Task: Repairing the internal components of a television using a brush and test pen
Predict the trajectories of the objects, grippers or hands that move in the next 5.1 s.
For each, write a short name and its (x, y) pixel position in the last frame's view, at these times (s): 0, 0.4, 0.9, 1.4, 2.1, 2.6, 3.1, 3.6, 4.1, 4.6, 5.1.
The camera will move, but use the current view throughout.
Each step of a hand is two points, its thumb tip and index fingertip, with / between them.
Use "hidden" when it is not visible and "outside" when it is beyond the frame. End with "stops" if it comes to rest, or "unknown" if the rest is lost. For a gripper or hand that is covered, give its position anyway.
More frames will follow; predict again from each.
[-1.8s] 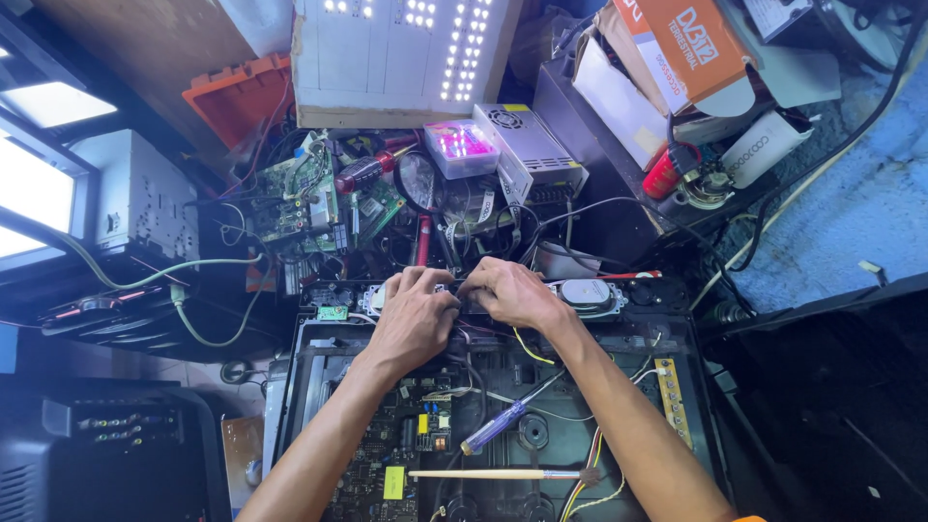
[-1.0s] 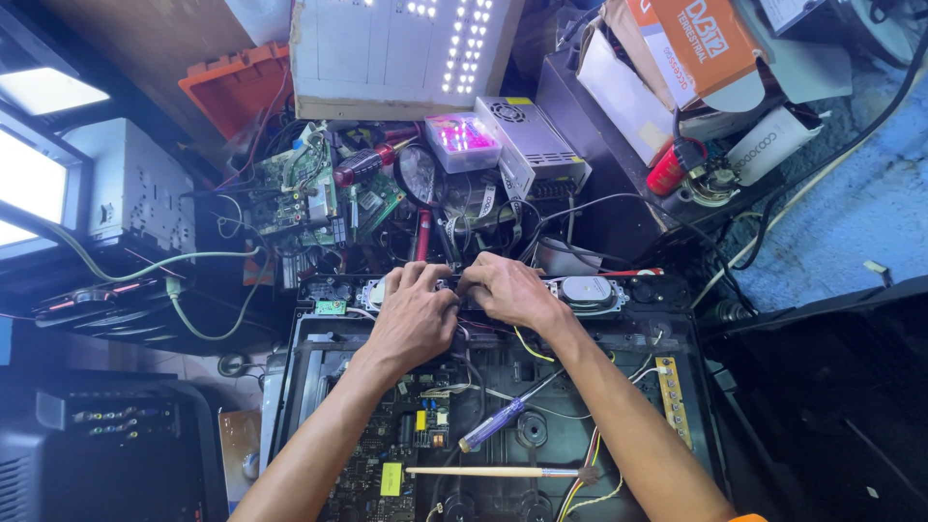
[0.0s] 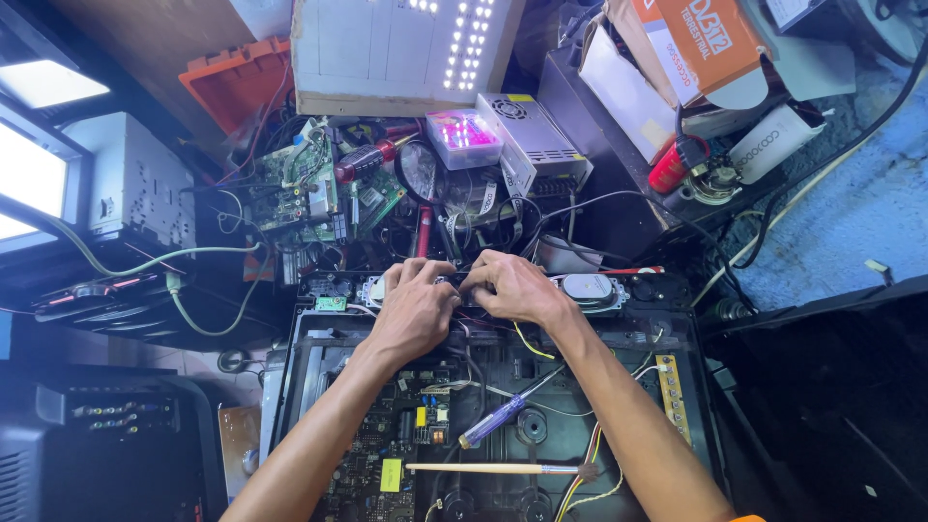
small tan circuit board with wires: (463, 291) (464, 288) (464, 285) (463, 286) (471, 286) stops
left hand: (455, 301)/(454, 302) (455, 300)/(451, 299) (454, 289)/(449, 288) (455, 293)/(446, 288) (457, 277)/(453, 274) (463, 276)/(449, 284) (460, 283)/(466, 272) (463, 280)/(456, 283) (463, 287)/(459, 283) (459, 293)/(455, 292) (456, 299)/(458, 294)

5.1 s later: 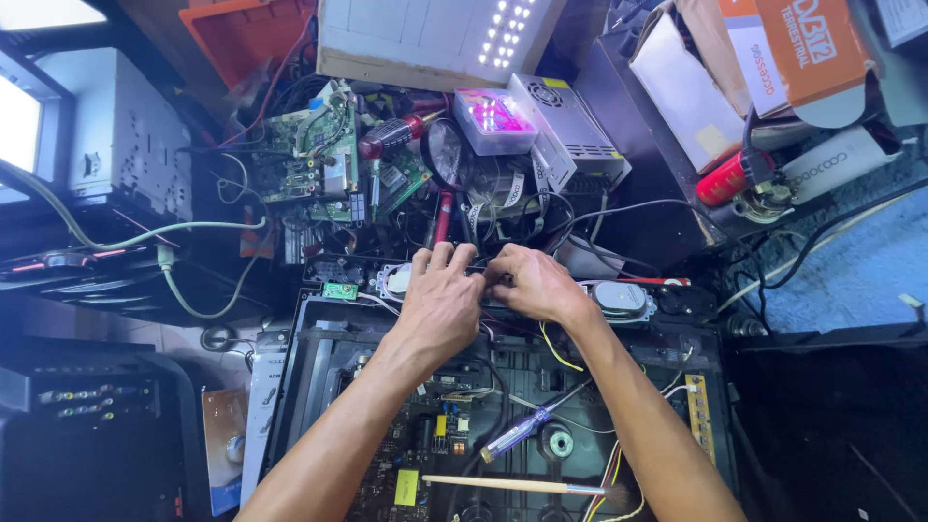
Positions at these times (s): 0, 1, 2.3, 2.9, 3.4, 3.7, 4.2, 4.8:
right hand: (497, 294)/(495, 289) (499, 290)/(493, 289) (498, 289)/(503, 279) (499, 296)/(498, 282) (497, 273)/(500, 274) (495, 272)/(497, 275) (496, 275)/(497, 276) (498, 283)/(494, 284)

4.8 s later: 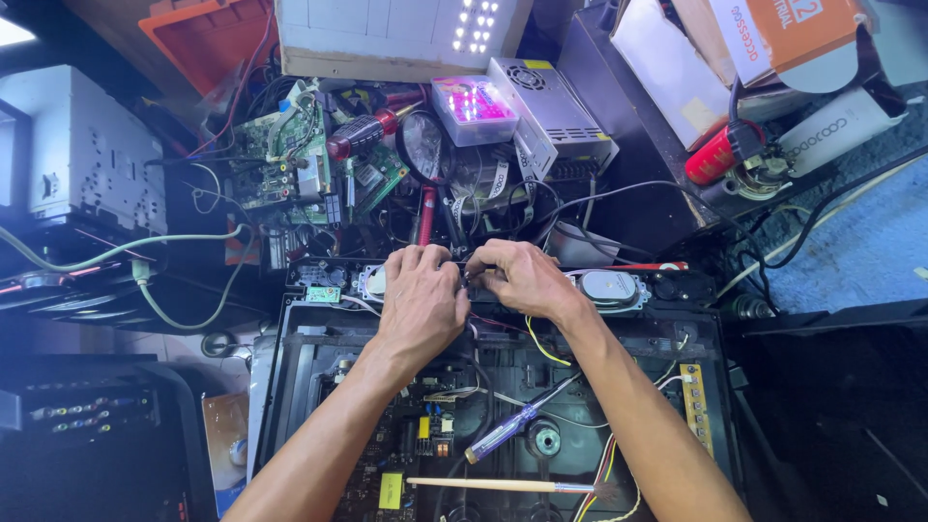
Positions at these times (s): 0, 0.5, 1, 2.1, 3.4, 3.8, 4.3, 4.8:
left hand: (463, 293)/(452, 290) (468, 276)/(469, 269) (466, 290)/(458, 282) (471, 269)/(466, 264) (462, 296)/(444, 236) (464, 285)/(458, 249) (469, 284)/(463, 261) (462, 297)/(461, 280)
right hand: (480, 280)/(475, 282) (482, 282)/(483, 278) (478, 278)/(477, 270) (489, 298)/(486, 288) (482, 282)/(477, 269) (485, 282)/(480, 272) (482, 285)/(487, 272) (486, 278)/(486, 271)

